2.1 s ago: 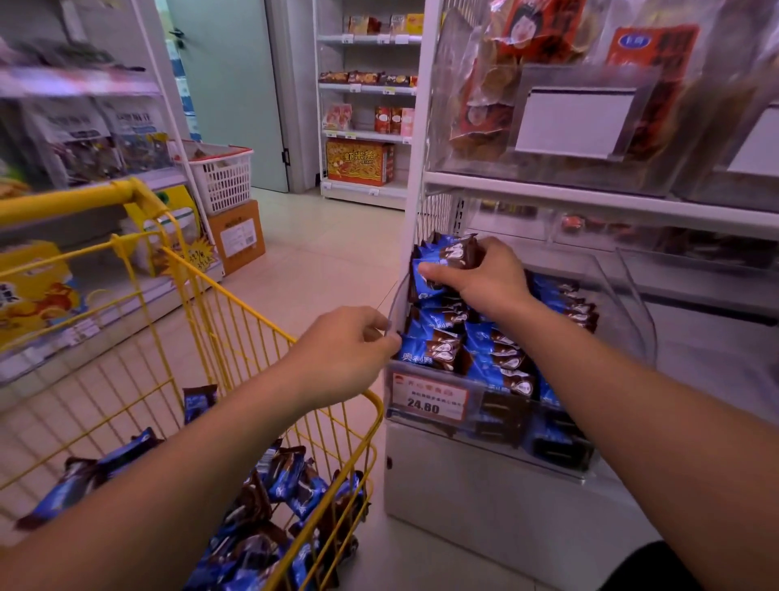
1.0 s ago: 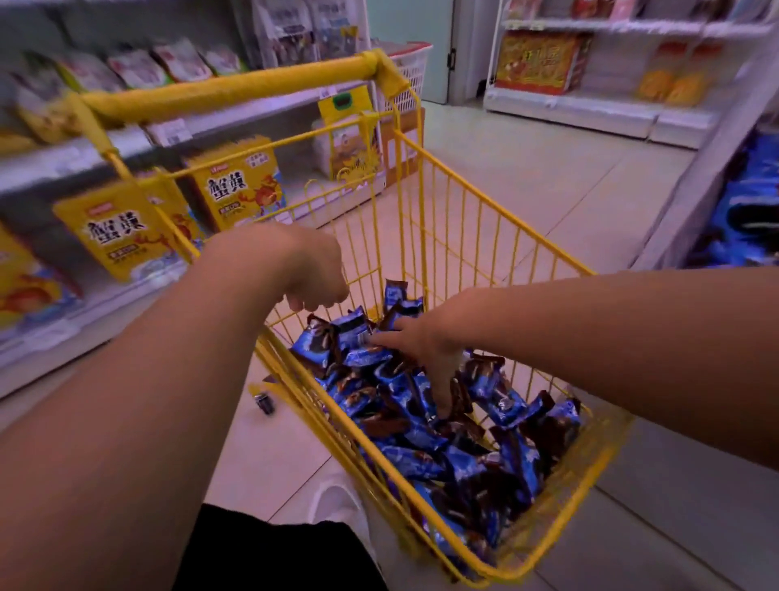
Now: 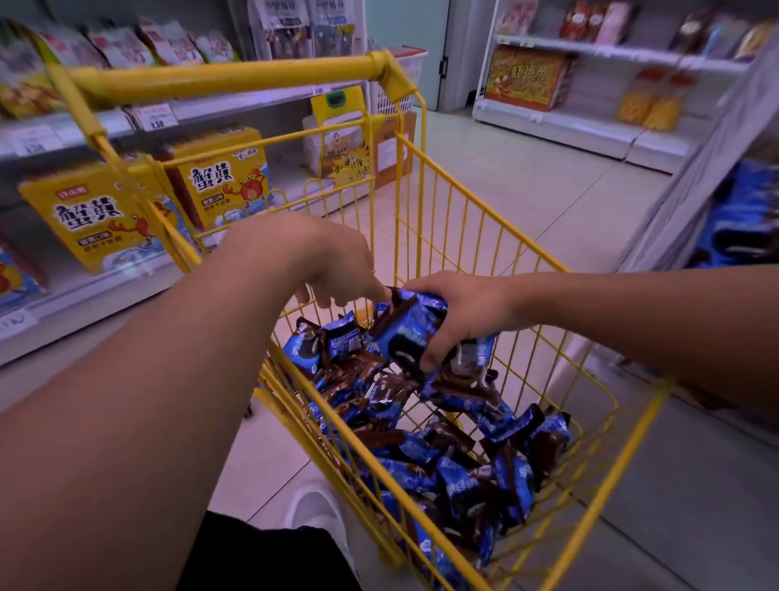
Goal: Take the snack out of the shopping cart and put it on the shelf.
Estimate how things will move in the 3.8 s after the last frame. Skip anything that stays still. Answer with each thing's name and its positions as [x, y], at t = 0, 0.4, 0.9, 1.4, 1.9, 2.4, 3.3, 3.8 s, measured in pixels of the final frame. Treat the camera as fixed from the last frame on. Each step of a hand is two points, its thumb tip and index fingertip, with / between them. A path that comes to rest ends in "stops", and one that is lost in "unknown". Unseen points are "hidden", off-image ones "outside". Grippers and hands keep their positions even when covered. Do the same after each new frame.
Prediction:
bunch of blue and brown snack packets: [420, 331] [452, 276] outside outside outside outside [744, 249] [740, 247]
left hand: [395, 289]/[361, 294] [452, 280]/[446, 265] [710, 218]/[709, 206] outside outside outside [688, 264]/[673, 261] [702, 248]/[689, 233]
right hand: [423, 368]/[398, 323] [454, 318]/[431, 274] outside outside outside outside [723, 290]/[744, 204] [729, 257]/[737, 186]

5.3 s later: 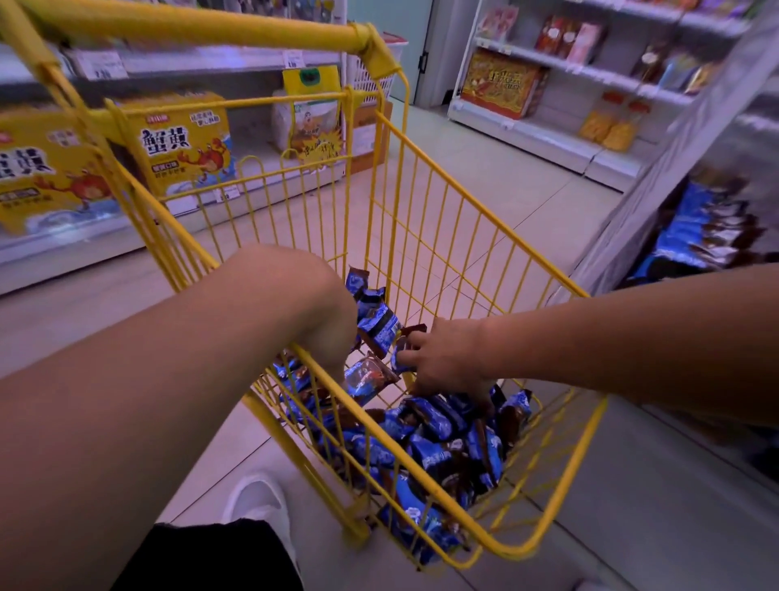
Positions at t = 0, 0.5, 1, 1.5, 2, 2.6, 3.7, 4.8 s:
bunch of blue and brown snack packets: hidden [409, 355] [405, 294] [418, 245] [403, 221] [492, 207] [759, 285] [777, 336]
left hand: [351, 381]/[329, 358] [364, 347]/[328, 342] [410, 328]/[384, 294] [438, 204]/[438, 242] [430, 219]/[401, 194] [517, 226]/[479, 187] outside/[761, 256] outside/[759, 284]
right hand: [482, 410]/[413, 388] [466, 386]/[431, 384] [385, 303]/[400, 302] [429, 232]/[434, 218] [454, 414]/[441, 379] [686, 275]/[621, 217] outside outside

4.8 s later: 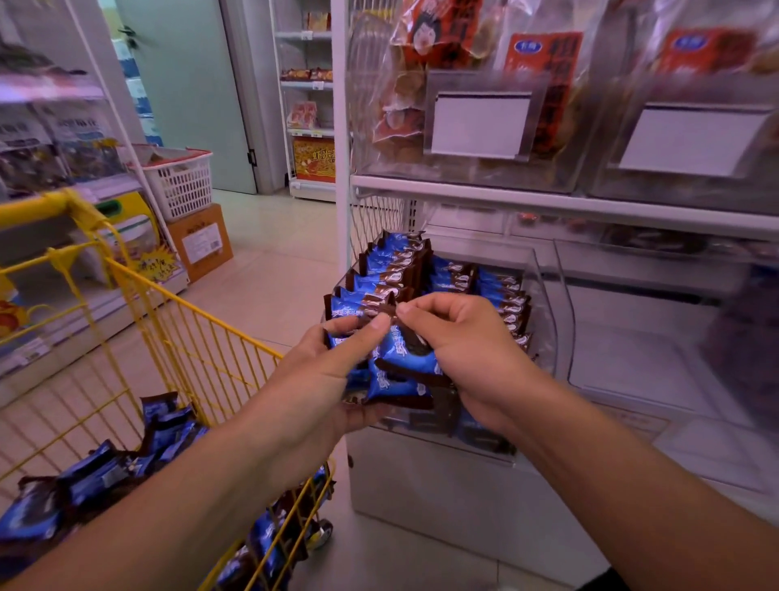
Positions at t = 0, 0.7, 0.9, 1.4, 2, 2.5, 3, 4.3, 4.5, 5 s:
bunch of blue and brown snack packets: [389, 359] [384, 329] [394, 325] [381, 305] [467, 262] [451, 246] [450, 254] stops
left hand: [388, 319]/[379, 322] [426, 360]/[362, 296] [373, 284]/[370, 288] [392, 332]/[362, 257] [380, 320]/[379, 263] [371, 340]/[380, 288] [274, 288]/[275, 272] [121, 516]/[106, 503] [127, 511]/[106, 502] [138, 520]/[123, 494]
right hand: [397, 305]/[392, 319] [422, 307]/[409, 308] [438, 275]/[429, 287] [388, 286]/[385, 270] [453, 248]/[462, 248] [436, 269]/[459, 231] [408, 259]/[431, 222] [194, 544]/[185, 531] [212, 510]/[211, 516] [197, 530]/[198, 519]

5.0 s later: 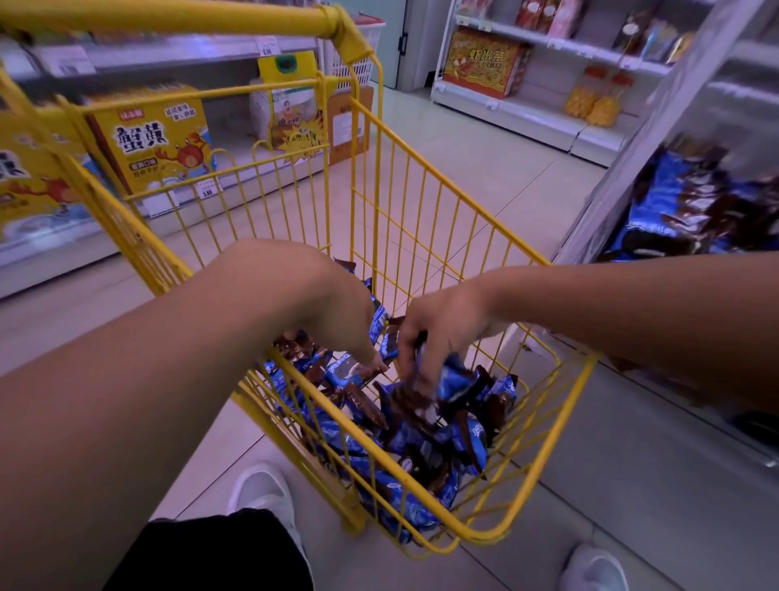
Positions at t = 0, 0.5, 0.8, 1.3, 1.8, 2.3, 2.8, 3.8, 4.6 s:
bunch of blue and brown snack packets: hidden [407, 260] [421, 249] [542, 193] [777, 297] outside outside [772, 224] outside
left hand: [389, 362]/[353, 334] [412, 307]/[412, 280] [443, 230]/[436, 258] [565, 170]/[574, 221] outside [733, 215]/outside outside outside/[744, 221] [654, 209]/[624, 177]
right hand: [419, 391]/[411, 381] [413, 244]/[376, 286] [491, 441]/[451, 432] [689, 211]/[647, 182] outside outside outside/[759, 251] outside/[721, 238] [769, 251]/outside

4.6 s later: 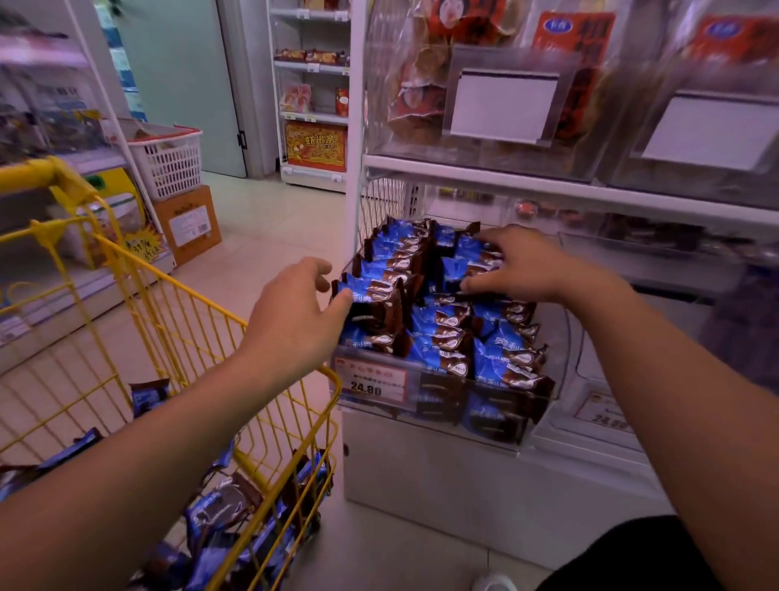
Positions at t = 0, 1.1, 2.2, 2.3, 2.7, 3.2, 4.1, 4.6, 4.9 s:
bunch of blue and brown snack packets: [470, 266] [438, 261] [438, 261] [438, 261] [438, 261] [438, 261] hidden hidden hidden
bunch of blue and brown snack packets: hidden hidden [95, 436] [92, 438] [74, 424] [252, 382] [514, 262] [489, 259] [476, 256]
left hand: [350, 284]/[331, 260] [95, 426]/[59, 435] [85, 487]/[74, 428] [85, 486]/[73, 429] [77, 462]/[28, 421] [220, 354]/[260, 378] [486, 281]/[488, 286] [440, 241]/[464, 261] [461, 268]/[442, 232]
right hand: [457, 288]/[471, 243] [82, 516]/[107, 438] [140, 478]/[110, 465] [192, 501]/[170, 479] [215, 542]/[211, 502] [298, 459]/[286, 409] [557, 242]/[528, 255] [515, 242]/[511, 256] [499, 269]/[487, 274]

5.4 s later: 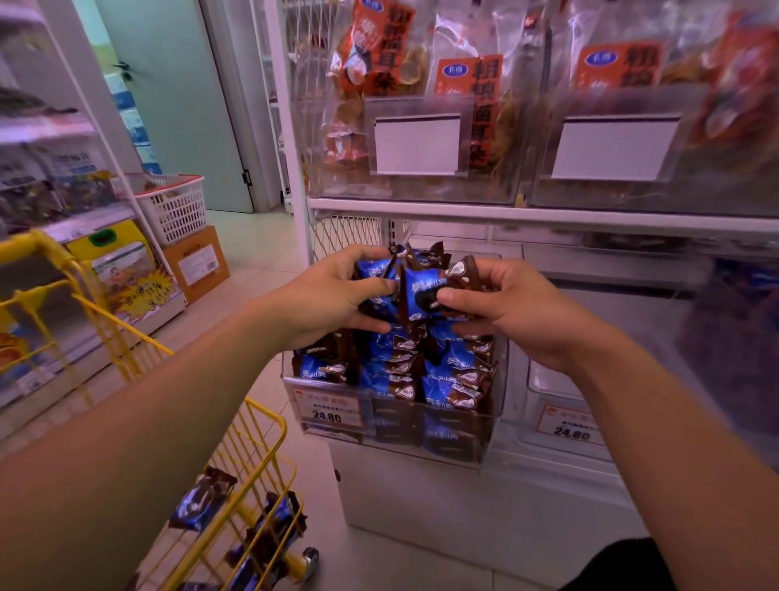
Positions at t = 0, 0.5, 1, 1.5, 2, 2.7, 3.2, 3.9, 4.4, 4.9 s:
bunch of blue and brown snack packets: [414, 286] [420, 274] [405, 308] [398, 306] [400, 302] [391, 324] hidden hidden hidden hidden
bunch of blue and brown snack packets: hidden hidden hidden hidden hidden hidden outside outside outside [49, 477]
left hand: [394, 282]/[397, 258] [386, 284]/[390, 267] [378, 304]/[398, 274] [371, 278]/[392, 271] [388, 273]/[395, 277] [337, 302]/[343, 257] [15, 478]/[1, 480] outside outside [1, 439]/outside
right hand: [438, 297]/[433, 286] [441, 265]/[442, 255] [405, 328]/[430, 275] [387, 323]/[428, 281] [380, 322]/[422, 285] [399, 304]/[426, 268] [55, 555]/[23, 483] outside outside [32, 513]/[22, 486]

